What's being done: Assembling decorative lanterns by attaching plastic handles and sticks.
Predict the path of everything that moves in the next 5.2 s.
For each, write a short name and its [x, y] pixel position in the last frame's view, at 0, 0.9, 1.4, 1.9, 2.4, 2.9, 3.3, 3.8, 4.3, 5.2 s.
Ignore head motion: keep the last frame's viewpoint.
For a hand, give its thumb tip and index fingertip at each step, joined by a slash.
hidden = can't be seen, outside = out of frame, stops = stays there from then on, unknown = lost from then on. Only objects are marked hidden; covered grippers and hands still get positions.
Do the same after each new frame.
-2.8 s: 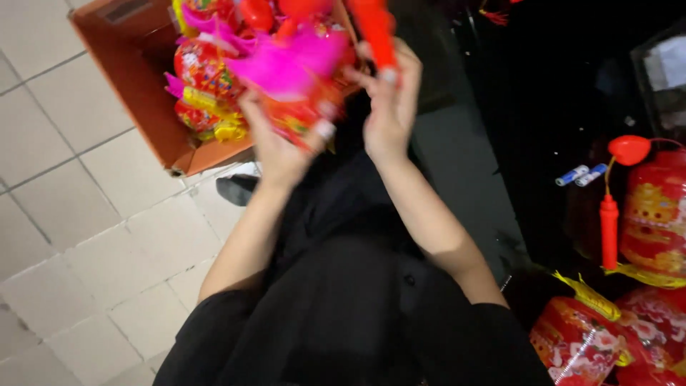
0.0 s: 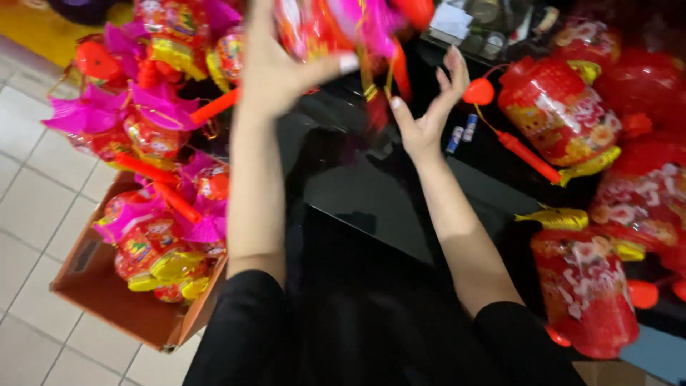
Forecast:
small red lantern with pink roof and red stick handle: [334, 24] [427, 82] [422, 103] [389, 115] [395, 107] [406, 132] [408, 123] [432, 78] [457, 64] [451, 68]
left hand: [360, 74]/outside [405, 113]/[420, 88] [403, 124]/[417, 104] [365, 139]/[379, 120] [349, 146]/[364, 126] [350, 144]/[364, 123] [376, 127]/[392, 104] [407, 102]/[424, 78] [429, 114]/[446, 78] [450, 121]/[450, 106]
right hand: [398, 101]/[451, 61] [490, 93]/[474, 72] [476, 93]/[473, 111] [455, 99]/[455, 68] [449, 95]/[447, 98] [441, 96]/[427, 64] [440, 89]/[433, 81] [502, 57]/[485, 53] [439, 90]/[519, 12] [452, 75]/[517, 14]

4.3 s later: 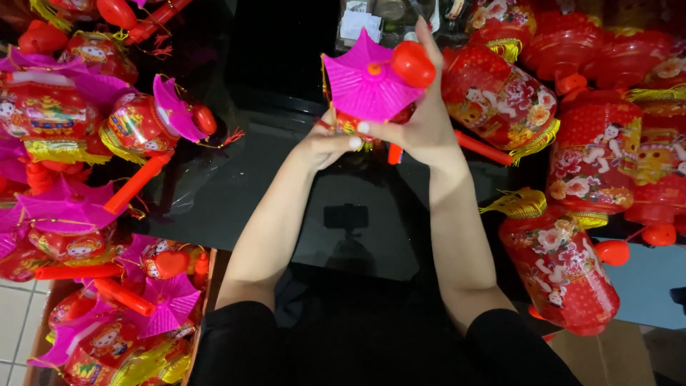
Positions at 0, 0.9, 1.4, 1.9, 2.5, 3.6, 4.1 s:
small red lantern with pink roof and red stick handle: [372, 91] [370, 92] [389, 78] [392, 83] [379, 81] [434, 61] [424, 66]
left hand: [361, 145]/[368, 104] [387, 142]/[384, 124] [364, 130]/[368, 135] [380, 154]/[369, 82] [377, 133]/[383, 117] [378, 128]/[382, 121] [382, 142]/[388, 123]
right hand: [360, 127]/[418, 28] [369, 107]/[417, 30] [380, 97]/[449, 18] [381, 106]/[453, 17] [367, 102]/[440, 23] [435, 76]/[516, 19] [419, 76]/[502, 21]

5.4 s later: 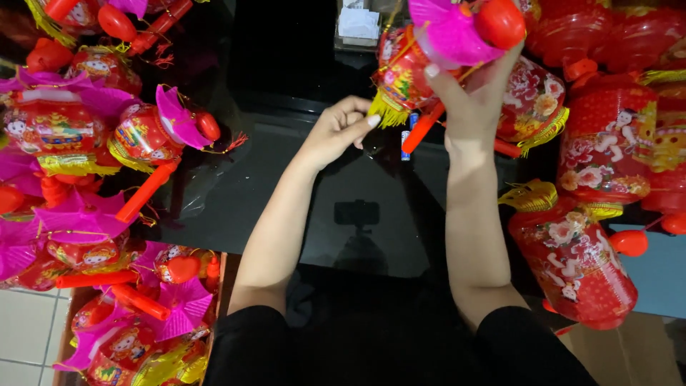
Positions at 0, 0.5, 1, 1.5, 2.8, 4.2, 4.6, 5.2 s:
small red lantern with pink roof and red stick handle: [427, 58] [367, 105] [327, 86] [358, 121] [360, 135] stops
left hand: [373, 118]/[376, 112] [359, 138]/[371, 90] [332, 116]/[319, 64] [336, 138]/[351, 93] [340, 139]/[367, 124] [338, 138]/[364, 120] [339, 139]/[366, 119] [342, 144]/[368, 117]
right hand: [429, 71]/[503, 13] [362, 113]/[391, 42] [408, 99]/[410, 63] [432, 126]/[418, 119] [418, 141]/[397, 139] [412, 145]/[393, 140] [414, 144]/[394, 140] [418, 143]/[396, 133]

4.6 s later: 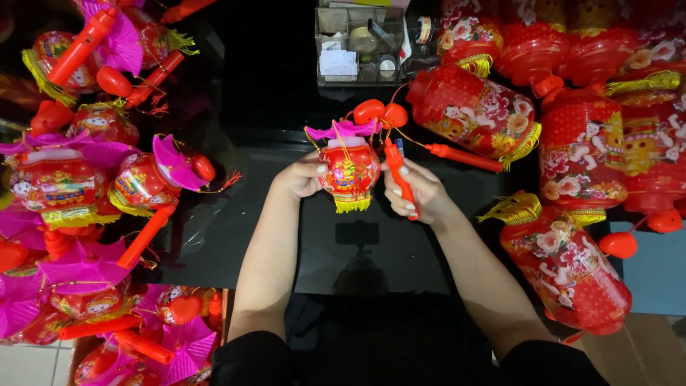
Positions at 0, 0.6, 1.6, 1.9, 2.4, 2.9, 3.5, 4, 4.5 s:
small red lantern with pink roof and red stick handle: [349, 165] [350, 164] [363, 254] [362, 253] [301, 208] [292, 178] [278, 174] stops
left hand: [330, 169]/[354, 147] [333, 173]/[355, 145] [359, 262]/[366, 266] [360, 280]/[360, 222] [313, 219]/[289, 205] [382, 172]/[383, 163] [366, 150]/[367, 134] [363, 146]/[365, 138] [357, 143]/[359, 137]
right hand: [401, 168]/[382, 165] [404, 167]/[383, 159] [405, 245]/[399, 244] [390, 254]/[390, 234] [384, 190]/[389, 170] [397, 181]/[403, 163] [415, 173]/[412, 170] [409, 175]/[421, 176] [412, 177]/[416, 167]

